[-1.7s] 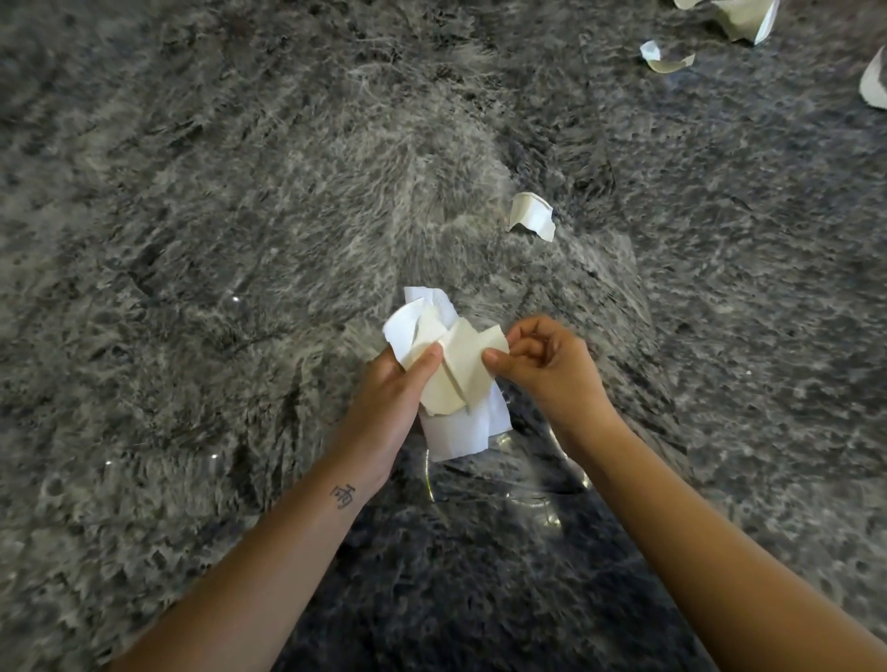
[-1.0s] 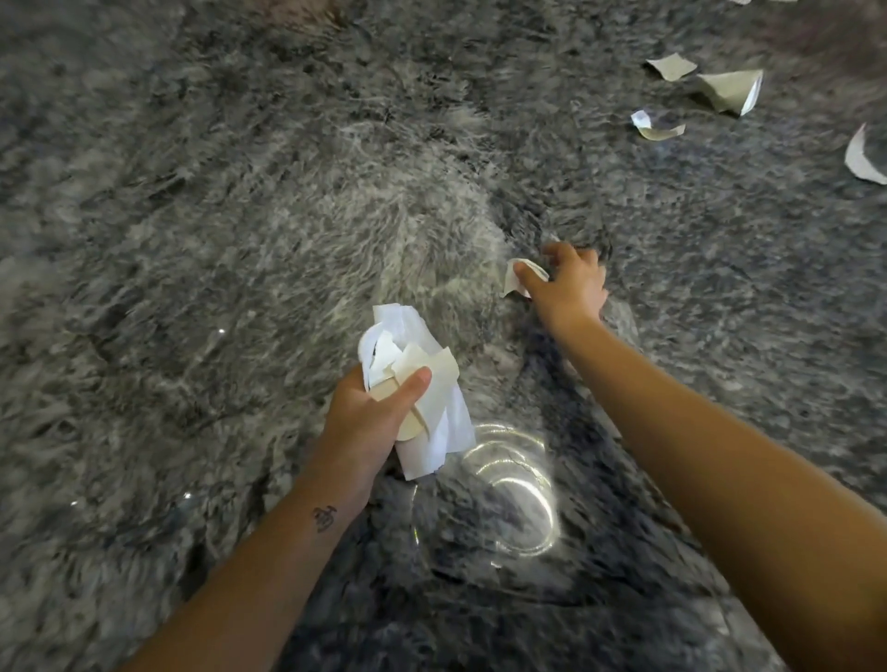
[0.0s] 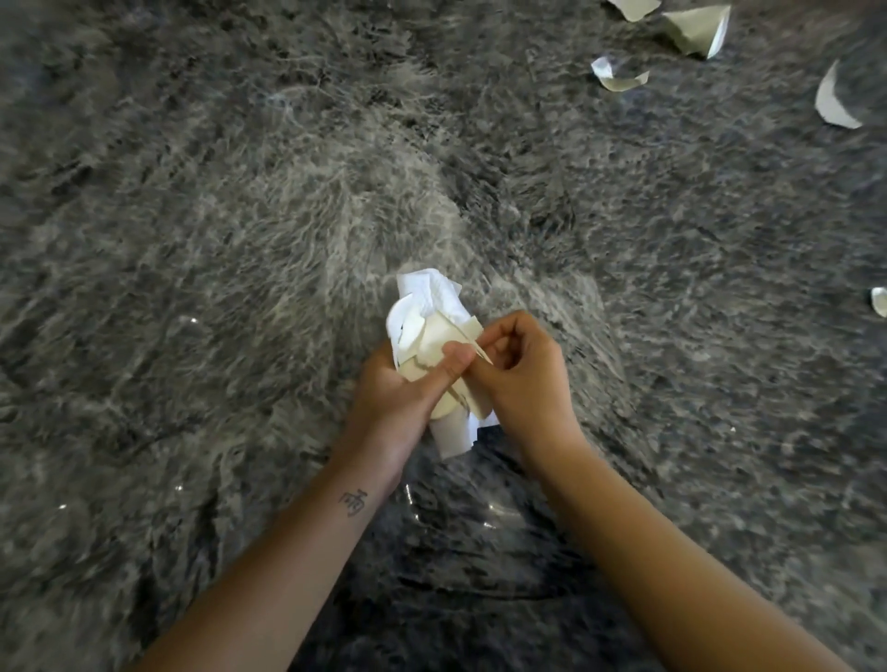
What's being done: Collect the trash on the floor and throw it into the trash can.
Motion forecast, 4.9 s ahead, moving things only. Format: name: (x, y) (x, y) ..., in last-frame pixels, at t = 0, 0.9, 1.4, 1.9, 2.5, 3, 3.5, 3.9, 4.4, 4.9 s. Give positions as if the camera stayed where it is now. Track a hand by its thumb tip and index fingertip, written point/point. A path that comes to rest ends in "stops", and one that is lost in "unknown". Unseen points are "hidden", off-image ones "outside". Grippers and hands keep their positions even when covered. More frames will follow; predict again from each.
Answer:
bundle of white tissue and paper scraps: (438, 353) outside (822, 73) (832, 153) outside outside outside outside (583, 12) (589, 8)
small white paper scrap: (879, 301) (879, 301) (884, 305) outside hidden hidden hidden hidden hidden hidden
curled paper strip: (618, 78) (618, 78) (618, 78) (618, 78) (616, 74) (614, 71) outside outside hidden hidden
squarish cream paper scrap: (635, 8) (635, 8) (635, 8) (635, 8) (635, 8) (635, 8) (635, 8) (635, 8) (615, 12) outside
left hand: (476, 348)/(472, 325) outside (844, 78)/(838, 47) (871, 145)/(823, 149) outside outside outside outside (580, 3)/outside (597, 1)/(593, 1)
right hand: (445, 344)/(477, 345) outside outside outside outside (630, 65)/(637, 65) outside outside (624, 14)/outside outside

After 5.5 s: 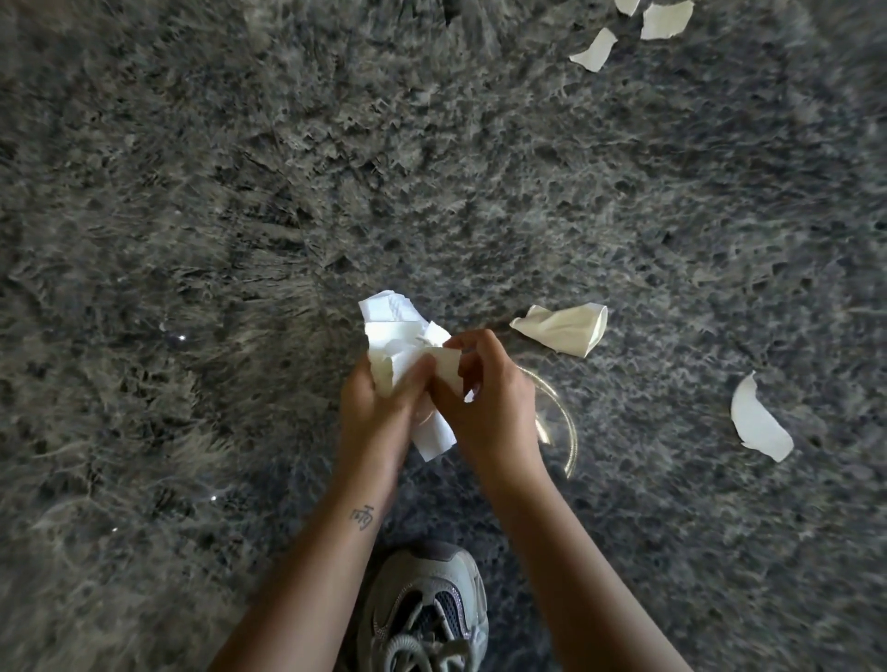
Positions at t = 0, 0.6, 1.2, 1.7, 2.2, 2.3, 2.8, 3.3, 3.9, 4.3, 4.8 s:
bundle of white tissue and paper scraps: (410, 363) (440, 382) (598, 412) (627, 427) (649, 394) (716, 399) hidden hidden hidden hidden hidden
torn paper cup bottom: (564, 328) (573, 337) (725, 445) (714, 438) (807, 433) outside hidden hidden hidden hidden hidden
curved white paper scrap: (758, 421) (758, 421) (750, 401) (726, 407) (806, 389) outside hidden hidden hidden hidden hidden
left hand: (434, 353)/(429, 345) (455, 368)/(447, 360) (614, 400)/(613, 395) (652, 419)/(640, 402) (665, 386)/(667, 376) (745, 383)/(747, 370) unknown
right hand: (424, 371)/(441, 349) (566, 361)/(591, 319) (681, 460)/(729, 414) (692, 452)/(751, 413) (763, 438)/(825, 422) (859, 471)/outside unknown

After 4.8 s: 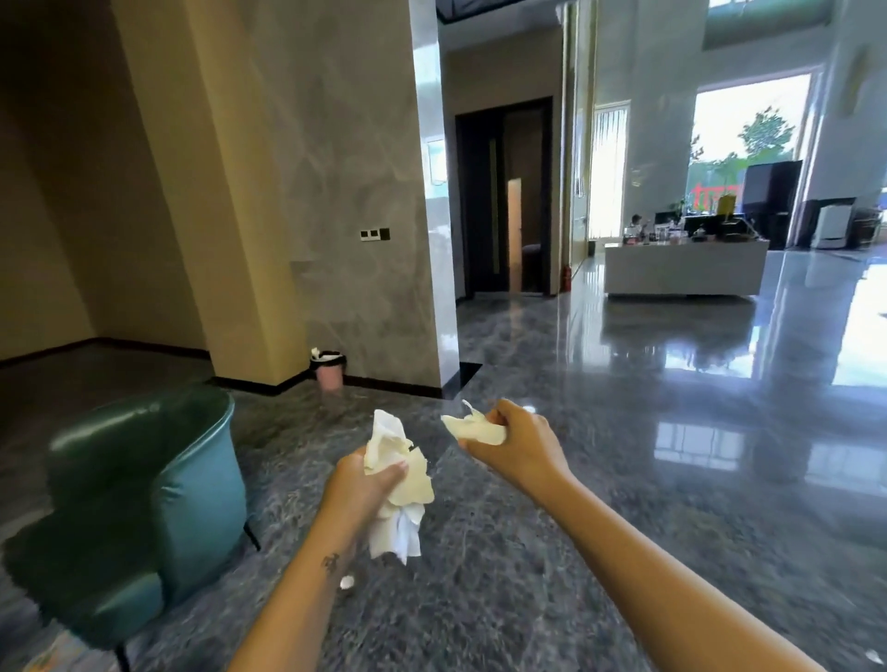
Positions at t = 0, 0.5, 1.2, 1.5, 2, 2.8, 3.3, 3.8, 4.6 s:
bundle of white tissue and paper scraps: (396, 482) (376, 349) (353, 295) (333, 295) (317, 283) (302, 286) (308, 297) (317, 332) (324, 348)
torn paper cup bottom: (474, 430) (409, 334) (371, 287) (347, 288) (331, 279) (316, 282) (324, 299) (331, 334) (331, 347)
curved white paper scrap: (470, 409) (407, 324) (370, 282) (346, 283) (330, 276) (316, 279) hidden hidden hidden
left hand: (404, 463)/(401, 456) (380, 343)/(378, 342) (356, 291)/(355, 289) (334, 291)/(333, 288) (318, 279)/(316, 278) (304, 282)/(302, 282) (309, 295)/(309, 296) (318, 329)/(317, 331) (326, 346)/(325, 347)
right hand: (459, 437)/(493, 433) (402, 338)/(413, 333) (367, 288)/(374, 286) (344, 290)/(349, 287) (328, 280)/(333, 278) (314, 282)/(317, 282) (321, 299)/(326, 299) (329, 333)/(333, 335) (326, 347)/(330, 349)

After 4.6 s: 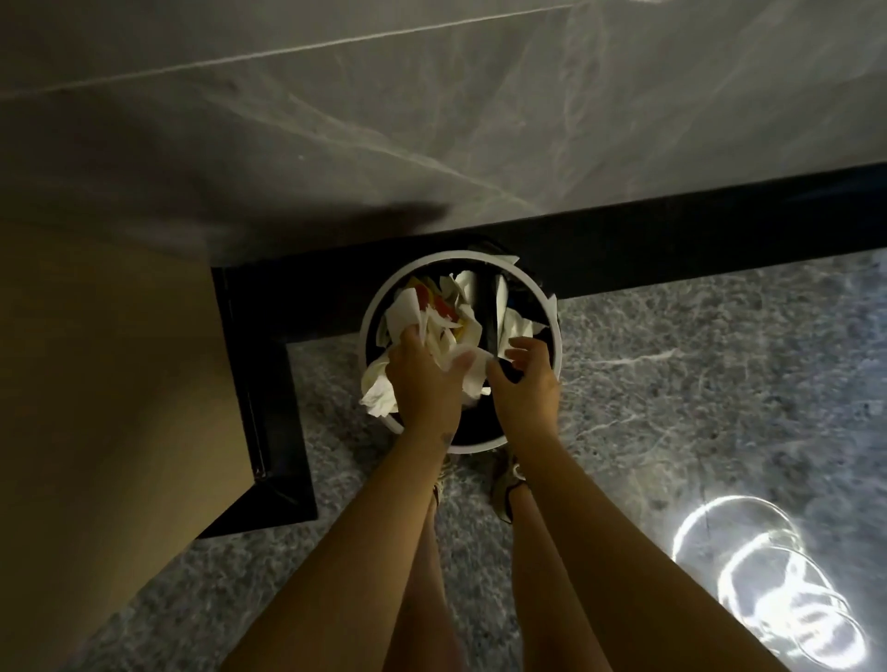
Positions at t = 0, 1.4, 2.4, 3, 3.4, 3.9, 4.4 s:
bundle of white tissue and paper scraps: (435, 337) (521, 410) hidden hidden hidden hidden hidden
left hand: (472, 347)/(422, 320) (583, 333)/(571, 267) unknown
right hand: (487, 356)/(511, 339) (602, 351)/(623, 317) unknown

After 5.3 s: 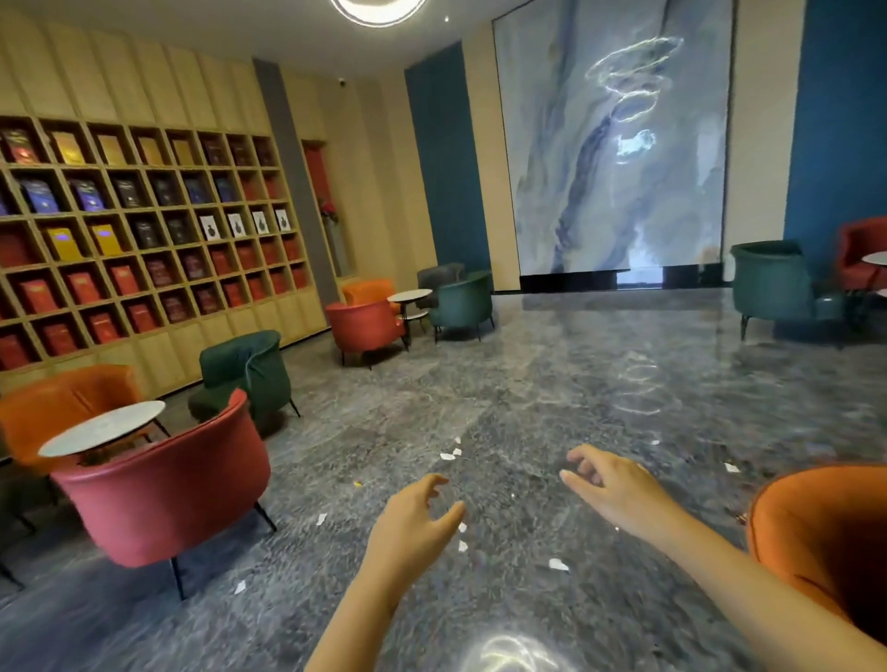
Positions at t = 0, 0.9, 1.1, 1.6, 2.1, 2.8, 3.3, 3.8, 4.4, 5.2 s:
small rectangular paper scrap: (457, 441) (457, 441) (457, 441) (457, 441) (457, 441) (457, 441) (457, 441) (457, 441) (456, 442) (446, 455)
left hand: (463, 501)/(450, 479) (436, 341)/(434, 340) (442, 332)/(439, 331) (429, 312)/(426, 313) (409, 308)/(405, 310) (391, 329)/(386, 332) (420, 361)/(416, 365) (450, 425)/(446, 431) (456, 449)/(453, 456) (459, 451)/(460, 453)
right hand: (557, 469)/(564, 461) (486, 340)/(493, 341) (483, 330)/(489, 330) (457, 309)/(460, 310) (429, 309)/(430, 310) (387, 332)/(381, 336) (414, 366)/(407, 370) (448, 424)/(442, 429) (456, 441)/(455, 442) (447, 457)/(443, 458)

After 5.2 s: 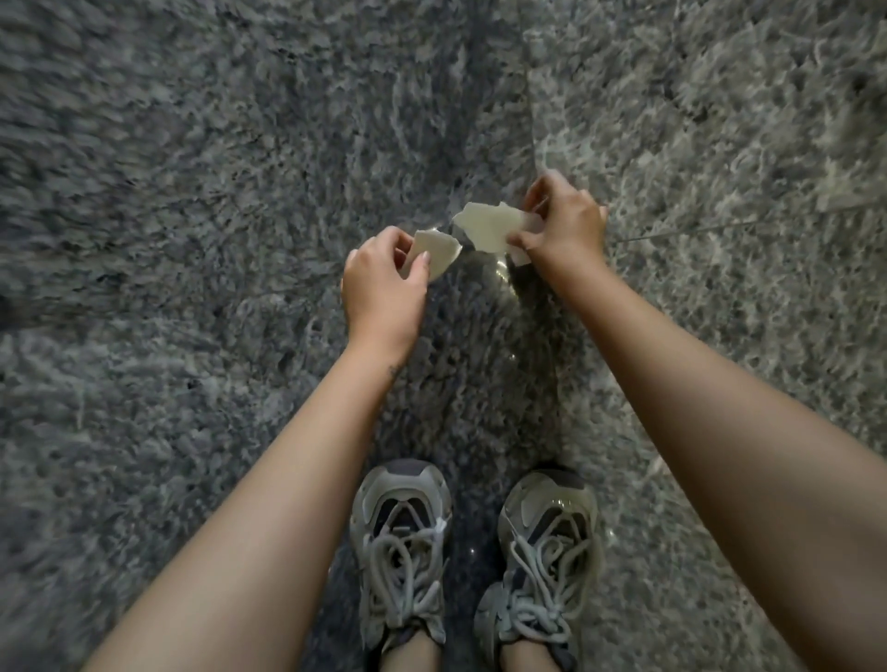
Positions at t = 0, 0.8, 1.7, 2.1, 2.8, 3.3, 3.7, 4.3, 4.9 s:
large long paper scrap: (489, 226) hidden outside outside outside outside outside outside outside
wedge-shaped white paper scrap: (434, 254) hidden outside outside outside outside hidden hidden hidden

